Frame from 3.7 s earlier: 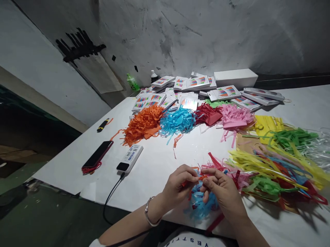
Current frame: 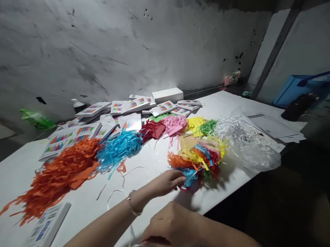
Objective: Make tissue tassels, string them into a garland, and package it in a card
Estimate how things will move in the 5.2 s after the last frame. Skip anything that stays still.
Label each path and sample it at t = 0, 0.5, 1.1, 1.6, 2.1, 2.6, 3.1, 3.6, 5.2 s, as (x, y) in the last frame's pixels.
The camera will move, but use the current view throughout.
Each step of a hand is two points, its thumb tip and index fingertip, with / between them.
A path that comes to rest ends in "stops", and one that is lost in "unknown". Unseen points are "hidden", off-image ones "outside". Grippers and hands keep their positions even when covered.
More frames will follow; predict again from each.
multicolored tissue tassel garland on white string: (199, 161) (180, 155) (141, 161) (140, 166) (158, 193) (158, 190) (160, 194) (158, 208) (141, 204)
left hand: (191, 182)/(188, 188) (160, 151)/(163, 152) (127, 167)/(135, 160) (121, 173)/(131, 169) (134, 191)/(137, 194) (144, 170)/(140, 179) (168, 193)/(170, 176) (163, 203)/(168, 197) (148, 173)/(147, 176)
right hand: outside (200, 186)/(193, 185) (176, 177)/(174, 169) (169, 172)/(168, 177) (186, 168)/(192, 173) (174, 154)/(181, 162) (158, 186)/(162, 194) (171, 198)/(178, 203) (265, 196)/(268, 205)

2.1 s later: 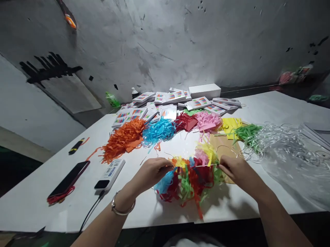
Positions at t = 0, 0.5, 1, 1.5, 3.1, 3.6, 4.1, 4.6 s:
multicolored tissue tassel garland on white string: (190, 177) (189, 175) (190, 179) (191, 189) (176, 180) (213, 201) (219, 191) (218, 229)
left hand: (171, 167)/(173, 171) (180, 153)/(176, 160) (198, 181)/(201, 167) (197, 187)/(201, 184) (186, 157)/(184, 159) (233, 173)/(225, 172) (236, 169)/(228, 167) (231, 203)/(228, 204)
right hand: (220, 166)/(225, 172) (208, 148)/(214, 158) (191, 172)/(191, 180) (205, 186)/(209, 194) (329, 241)/outside unknown

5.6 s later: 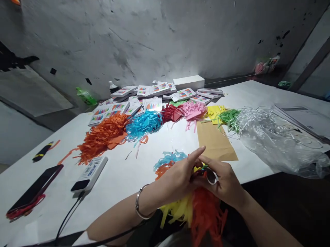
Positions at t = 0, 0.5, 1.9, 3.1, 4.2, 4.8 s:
multicolored tissue tassel garland on white string: (192, 192) (194, 195) (203, 196) (163, 169) (168, 161) (195, 168)
left hand: (201, 178)/(202, 147) (207, 184)/(197, 143) (195, 211)/(203, 167) unknown
right hand: (199, 175)/(196, 156) (196, 175)/(193, 170) (206, 169)/(202, 165) (217, 168)/(213, 171) (203, 166)/(201, 163) (194, 146)/(191, 144)

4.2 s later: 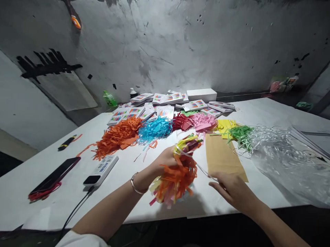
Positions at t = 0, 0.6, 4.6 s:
multicolored tissue tassel garland on white string: (176, 170) (202, 183) (184, 177)
left hand: (191, 162)/(196, 145) (207, 183)/(208, 163) (191, 167)/(194, 164)
right hand: (211, 181)/(208, 178) (204, 159)/(201, 156) (204, 163)/(201, 153)

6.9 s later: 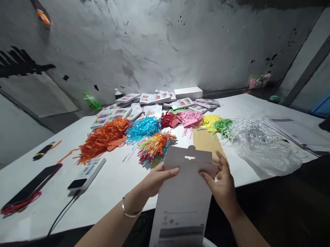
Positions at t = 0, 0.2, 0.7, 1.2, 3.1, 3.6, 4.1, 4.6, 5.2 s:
white card package with hang tab: (185, 199) (187, 194) (185, 188) (181, 183) hidden hidden (208, 193) (172, 199) (169, 173)
left hand: (181, 172)/(186, 166) (182, 174)/(188, 168) (179, 170)/(187, 169) (171, 164)/(175, 159) unknown
right hand: (203, 172)/(211, 155) (200, 170)/(194, 163) (198, 167)/(190, 164) (213, 163)/(208, 161) (270, 192)/(265, 192) outside (231, 199)/(233, 188) (198, 172)/(195, 174) (186, 163)/(179, 149)

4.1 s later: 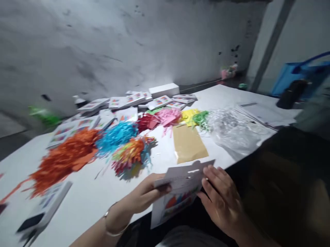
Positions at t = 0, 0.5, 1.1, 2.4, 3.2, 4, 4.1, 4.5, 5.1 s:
white card package with hang tab: (179, 192) (140, 211) (136, 184) (151, 198) (154, 186) (166, 189) (165, 179) (163, 180) (164, 182)
left hand: (166, 190)/(164, 193) (111, 205)/(150, 182) (128, 181)/(127, 177) (132, 188)/(134, 176) (144, 192)/(136, 178) (159, 198)/(148, 174) (158, 194)/(139, 172) (157, 196)/(144, 169) (160, 204)/(143, 169)
right hand: (203, 191)/(199, 182) (167, 175)/(163, 177) (154, 168)/(139, 156) (167, 176)/(170, 155) (167, 175)/(156, 164) (163, 184)/(172, 189) (164, 179)/(174, 184) (164, 172)/(175, 176) (177, 195)/(175, 189)

